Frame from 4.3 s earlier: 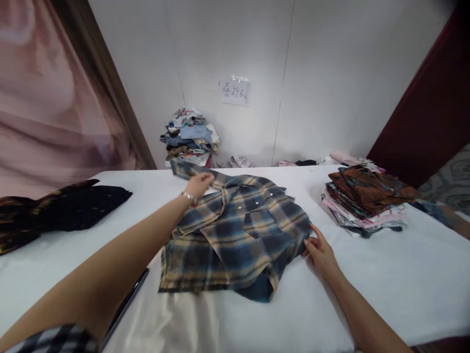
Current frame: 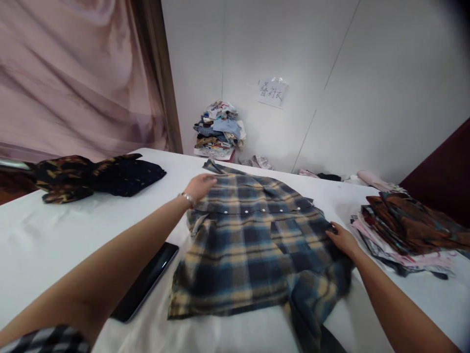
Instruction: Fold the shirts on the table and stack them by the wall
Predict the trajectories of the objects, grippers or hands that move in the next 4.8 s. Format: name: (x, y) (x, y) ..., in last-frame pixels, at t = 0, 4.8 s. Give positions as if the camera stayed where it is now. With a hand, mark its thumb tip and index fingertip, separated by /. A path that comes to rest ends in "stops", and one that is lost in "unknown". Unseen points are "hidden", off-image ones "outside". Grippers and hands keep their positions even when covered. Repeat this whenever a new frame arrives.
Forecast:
left hand: (214, 181)/(213, 178) (181, 260)/(181, 247)
right hand: (327, 230)/(328, 223) (343, 249)/(337, 241)

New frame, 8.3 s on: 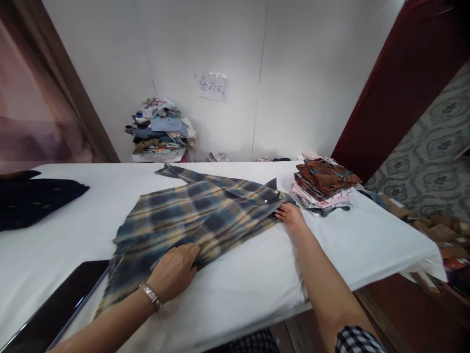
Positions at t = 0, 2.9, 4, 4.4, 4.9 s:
right hand: (280, 204)/(279, 204) (289, 212)/(284, 207) (268, 226)/(259, 220) (272, 230)/(257, 219) (273, 222)/(263, 214)

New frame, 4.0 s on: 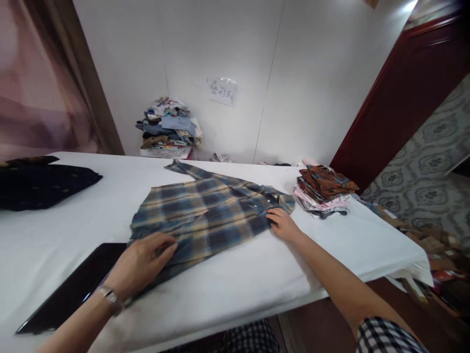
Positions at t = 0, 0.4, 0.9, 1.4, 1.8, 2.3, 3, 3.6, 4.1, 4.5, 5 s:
blue and tan plaid shirt: (206, 218) (211, 217) (208, 217) (211, 217) (218, 212) (217, 221) (210, 224) (211, 226) (213, 227) (211, 220) (214, 228)
left hand: (176, 243)/(178, 243) (231, 201)/(225, 200) (220, 199)/(218, 202) (223, 208)/(220, 199) (220, 235)/(215, 221) (172, 206)/(163, 203) (146, 203)/(150, 206) (146, 204)/(151, 207) (162, 190)/(159, 187) (155, 185)/(159, 184) (157, 233)/(166, 237)
right hand: (272, 222)/(263, 216) (275, 226)/(262, 215) (276, 220)/(267, 212) (279, 220)/(270, 221) (254, 219)/(249, 207) (244, 227)/(240, 217) (234, 184)/(232, 185) (220, 170)/(221, 172) (232, 167)/(231, 170) (239, 159)/(241, 151) (258, 197)/(257, 191)

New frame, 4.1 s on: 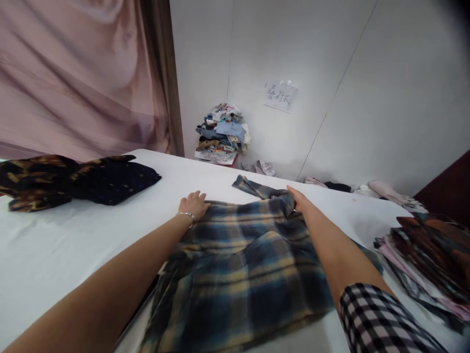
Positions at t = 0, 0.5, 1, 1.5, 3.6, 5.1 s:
blue and tan plaid shirt: (253, 265) (254, 260) (258, 281) (254, 288) (256, 279) (251, 283)
left hand: (207, 204)/(205, 199) (202, 199)/(205, 197) (193, 272)/(202, 279) (213, 274)/(217, 271) (180, 274)/(185, 268) (207, 326)/(199, 300)
right hand: (284, 188)/(283, 191) (300, 182)/(303, 172) (325, 247)/(320, 232) (319, 254)/(309, 223) (344, 244)/(330, 237) (329, 239)/(326, 242)

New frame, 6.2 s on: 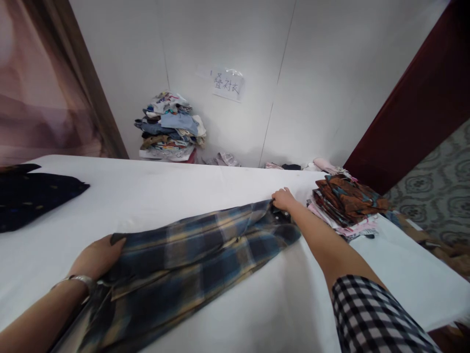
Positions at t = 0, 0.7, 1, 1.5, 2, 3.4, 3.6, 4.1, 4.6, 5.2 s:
blue and tan plaid shirt: (198, 263) (191, 261) (190, 260) (193, 266) (204, 260) (233, 252) (230, 253) (221, 257) (218, 253) (247, 246)
left hand: (132, 242)/(121, 246) (127, 234)/(120, 237) (122, 235)/(115, 246) (119, 242)/(117, 247) (132, 248)/(119, 252) (97, 256)/(96, 252) (104, 284)/(93, 256) (114, 275)/(108, 249) (118, 280)/(107, 252) (215, 215)/(200, 195)
right hand: (276, 204)/(272, 205) (274, 202)/(277, 202) (275, 197)/(272, 192) (273, 207)/(266, 207) (228, 231)/(226, 216) (146, 251)/(141, 253) (148, 281)/(141, 285) (148, 285)/(148, 266) (183, 273)/(183, 250) (248, 225)/(246, 217)

